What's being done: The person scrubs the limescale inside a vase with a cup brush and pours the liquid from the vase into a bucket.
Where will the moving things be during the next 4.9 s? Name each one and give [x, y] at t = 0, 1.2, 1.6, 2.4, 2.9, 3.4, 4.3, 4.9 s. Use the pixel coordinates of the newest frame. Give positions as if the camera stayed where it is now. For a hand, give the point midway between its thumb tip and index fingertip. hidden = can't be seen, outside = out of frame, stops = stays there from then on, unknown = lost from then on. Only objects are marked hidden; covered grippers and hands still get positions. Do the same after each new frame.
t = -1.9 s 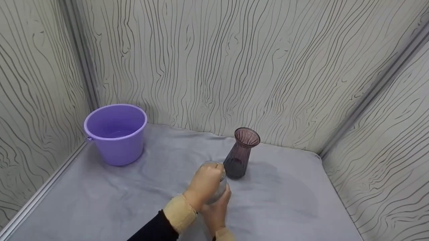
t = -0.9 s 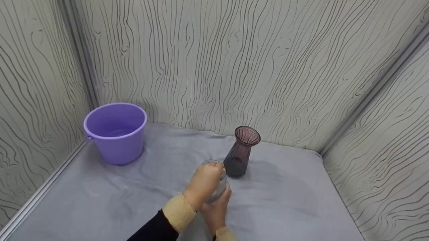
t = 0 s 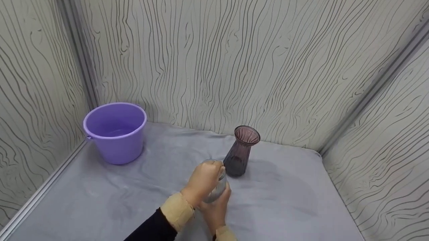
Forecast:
left hand: [227, 174] [225, 175] [225, 175] [227, 173] [226, 173] [228, 172] [227, 166] [226, 161]

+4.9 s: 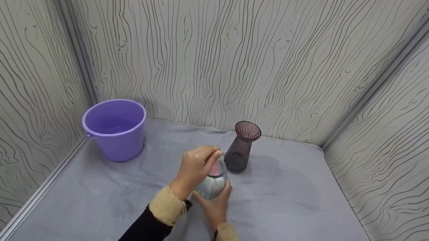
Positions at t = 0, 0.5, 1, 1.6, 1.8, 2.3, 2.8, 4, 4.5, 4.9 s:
pink-handled cup brush with white sponge head: [215, 171] [212, 168] [207, 162] [200, 153] [198, 151] [188, 145] [182, 141] [155, 144] [151, 154] [146, 159]
left hand: [226, 158] [221, 154] [208, 145] [196, 138] [191, 136] [175, 130] [165, 129] [133, 142] [131, 155] [128, 165]

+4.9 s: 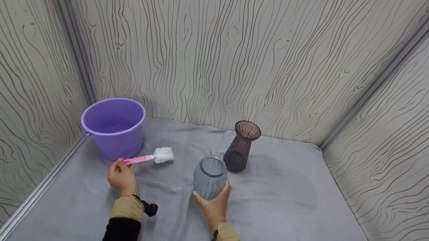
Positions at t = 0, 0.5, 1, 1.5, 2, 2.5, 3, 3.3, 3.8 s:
pink-handled cup brush with white sponge head: [145, 159] [144, 163] [144, 164] stops
left hand: [127, 164] [125, 173] [126, 177] [130, 178] [130, 181] [134, 183] [135, 183] [136, 179] [149, 172]

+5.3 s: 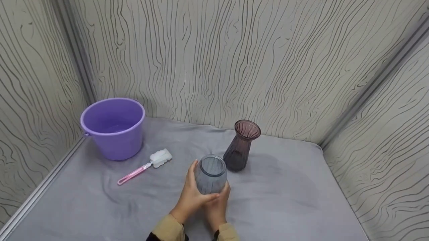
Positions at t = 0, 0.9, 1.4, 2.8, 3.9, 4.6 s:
clear blue-gray ribbed glass vase: [210, 177] [210, 177] [210, 176] [179, 150] [163, 141] [155, 135]
left hand: [213, 182] [212, 185] [213, 185] [185, 158] [164, 147] [156, 140]
right hand: [218, 189] [217, 189] [217, 188] [197, 171] [182, 161] [175, 152]

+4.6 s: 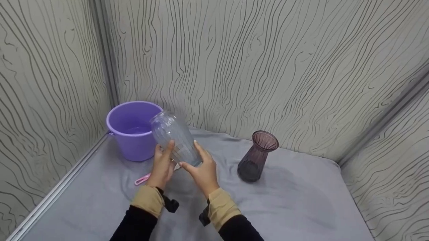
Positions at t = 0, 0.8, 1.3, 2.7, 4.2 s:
clear blue-gray ribbed glass vase: [175, 139] [170, 133] [166, 130] [162, 127] [151, 123]
left hand: [175, 144] [170, 138] [166, 137] [162, 136] [153, 130]
right hand: [193, 158] [188, 148] [185, 145] [178, 140] [168, 128]

